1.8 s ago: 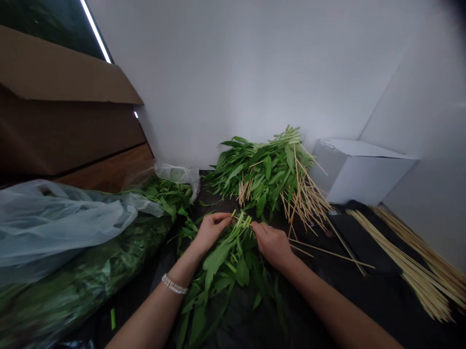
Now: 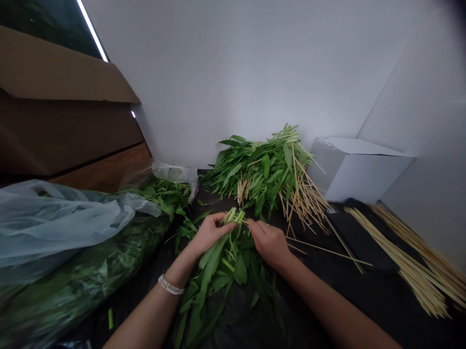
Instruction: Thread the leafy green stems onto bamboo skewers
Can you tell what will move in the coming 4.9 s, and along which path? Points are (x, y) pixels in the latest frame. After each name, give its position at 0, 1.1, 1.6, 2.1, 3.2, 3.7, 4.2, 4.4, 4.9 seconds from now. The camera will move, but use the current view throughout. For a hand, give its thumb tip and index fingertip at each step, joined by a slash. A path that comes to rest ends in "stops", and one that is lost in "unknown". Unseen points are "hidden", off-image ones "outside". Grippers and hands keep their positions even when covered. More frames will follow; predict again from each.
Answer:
bamboo skewer with leafy greens: (259, 228) (276, 199) (282, 198) (282, 196) (281, 197) (267, 211) (256, 222) stops
leafy green stem: hidden hidden hidden (215, 236) (200, 229) (196, 222) (201, 226) (201, 226) (203, 229)
left hand: (237, 225)/(237, 223) (224, 214)/(224, 209) (212, 205)/(207, 213) (227, 242)/(231, 240) (213, 205)/(213, 202) (210, 205)/(208, 198) (213, 205)/(212, 206) (214, 206)/(213, 205) (215, 209)/(217, 205)
right hand: (252, 228)/(247, 221) (282, 210)/(277, 204) (287, 208)/(281, 203) (288, 208)/(282, 203) (286, 209)/(280, 205) (272, 218)/(266, 216) (260, 225)/(257, 229) stops

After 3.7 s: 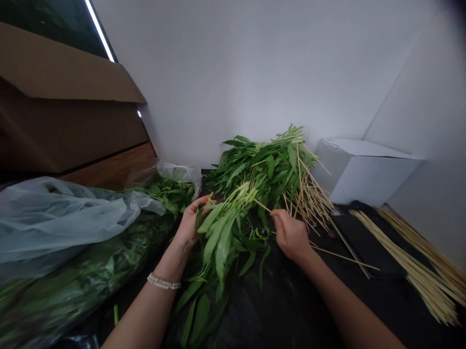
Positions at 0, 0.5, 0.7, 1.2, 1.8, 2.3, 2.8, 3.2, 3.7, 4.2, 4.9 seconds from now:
bamboo skewer with leafy greens: (271, 211) (259, 223) stops
leafy green stem: (200, 221) (205, 225) (205, 225) (207, 228) stops
left hand: (214, 204)/(212, 198) (217, 205)/(216, 205) (218, 205)/(217, 204) (219, 209)/(220, 205) (219, 208)/(222, 202) (219, 208)/(222, 202) (221, 210)/(225, 207) (222, 208)/(217, 204) (221, 210)/(218, 210) (221, 209)/(217, 209) (220, 207)/(219, 204)
right hand: (276, 218)/(270, 216) (264, 226)/(260, 229) stops

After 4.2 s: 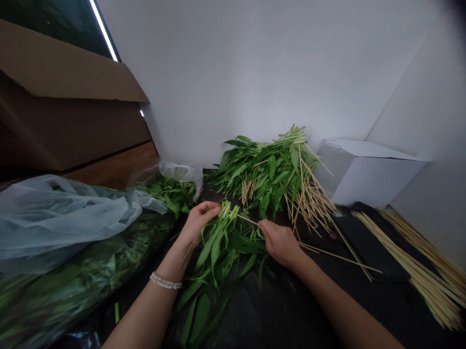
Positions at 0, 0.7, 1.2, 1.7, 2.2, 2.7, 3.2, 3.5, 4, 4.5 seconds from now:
bamboo skewer with leafy greens: (260, 225) (261, 224) (261, 224) (260, 225) (259, 226) (258, 204) (293, 166) (302, 168) (300, 176) (300, 176)
leafy green stem: (210, 230) (210, 230) (211, 230) (212, 231) (213, 232) (199, 227) hidden hidden hidden hidden
left hand: (222, 209)/(219, 208) (221, 207)/(221, 204) (221, 207)/(220, 205) (223, 209)/(221, 208) (226, 211)/(226, 206) (216, 205)/(214, 201) (234, 223)/(235, 219) (234, 223)/(233, 220) (235, 222)/(234, 221) (220, 206)/(211, 198)
right hand: (264, 229)/(259, 232) (264, 228)/(260, 230) (264, 228)/(260, 231) (264, 229)/(259, 232) (262, 230)/(257, 232) (279, 215)/(273, 214) (303, 204)/(296, 198) (305, 200)/(303, 192) (309, 207)/(302, 187) (278, 226)/(281, 228)

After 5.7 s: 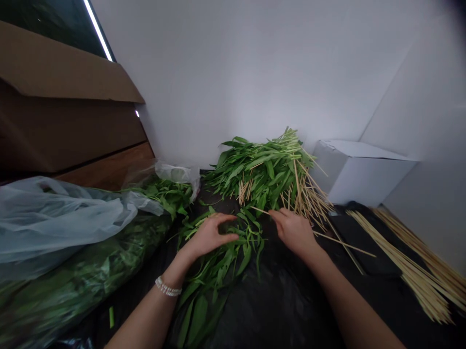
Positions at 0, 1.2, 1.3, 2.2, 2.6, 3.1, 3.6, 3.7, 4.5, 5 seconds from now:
bamboo skewer: (313, 232) (300, 234) (298, 234) (299, 235) (298, 234) (297, 233) (286, 233) (287, 233) (285, 234) (287, 239)
long leafy green stem: hidden (216, 273) (216, 260) (217, 273) (214, 272) (207, 254) (217, 258) stops
left hand: (235, 235)/(236, 219) (233, 247)/(233, 247) (231, 232)/(231, 231) (242, 249)/(238, 249) (237, 240)/(233, 242) (220, 214)/(222, 208) (233, 220)/(235, 214) (232, 219)/(235, 214) (232, 220)/(228, 216) (235, 223)/(229, 219)
right hand: (275, 218)/(268, 214) (265, 230)/(262, 232) (264, 231)/(263, 235) (264, 233)/(265, 237) (264, 233)/(265, 238) (265, 228)/(263, 230) (260, 229)/(254, 221) (261, 229)/(253, 222) (260, 229)/(252, 222) (258, 231)/(250, 226)

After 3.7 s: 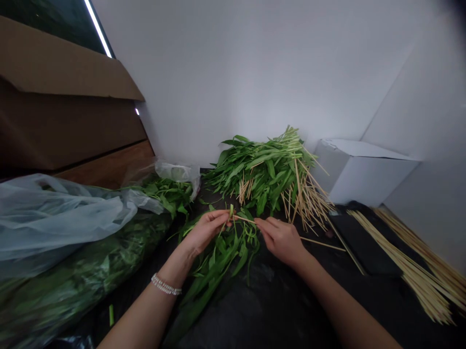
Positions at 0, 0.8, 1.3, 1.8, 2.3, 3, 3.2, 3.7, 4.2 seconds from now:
bamboo skewer: (288, 233) (286, 233) (287, 238) (284, 240) (284, 243) (282, 245) (289, 231) stops
long leafy green stem: (217, 257) (215, 257) (216, 259) (216, 260) (220, 262) (228, 266) (243, 256) stops
left hand: (232, 218)/(235, 213) (232, 219)/(229, 214) (235, 222)/(229, 218) (234, 221)/(231, 220) (235, 223)/(231, 222) (246, 237)/(244, 231) (248, 237)/(248, 233) (228, 241)/(247, 228) (231, 236)/(233, 242)
right hand: (261, 228)/(253, 221) (260, 228)/(252, 221) (259, 230)/(251, 225) (257, 231)/(249, 224) (257, 233)/(249, 226) (254, 233)/(247, 228) (271, 219)/(264, 213) stops

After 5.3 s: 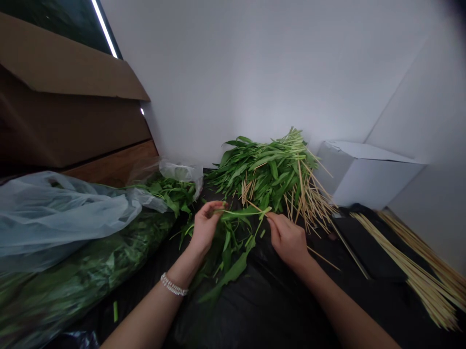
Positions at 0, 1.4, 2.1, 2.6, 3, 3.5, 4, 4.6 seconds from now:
bamboo skewer: (293, 235) (286, 238) (286, 240) (285, 236) (298, 225) (295, 226) (295, 225) (291, 229)
long leafy green stem: (244, 256) (248, 264) (248, 265) (247, 264) (276, 258) (264, 260) stops
leafy green stem: (234, 215) (213, 227) (215, 228) (224, 232) (254, 221) (248, 221) (251, 224) (244, 223)
leafy green sprig: hidden hidden hidden hidden hidden (229, 242) (229, 235) (218, 226)
left hand: (226, 209)/(224, 206) (233, 215)/(232, 210) (236, 219)/(234, 215) (243, 226)/(242, 218) (249, 239)/(249, 238) (247, 241)/(245, 235) (233, 226)/(232, 228) (214, 209)/(213, 203)
right hand: (271, 222)/(265, 215) (262, 230)/(254, 223) (261, 231)/(253, 224) (264, 227)/(258, 222) (286, 216)/(281, 210) (282, 218)/(276, 212) (283, 219)/(277, 213) (277, 223)/(270, 218)

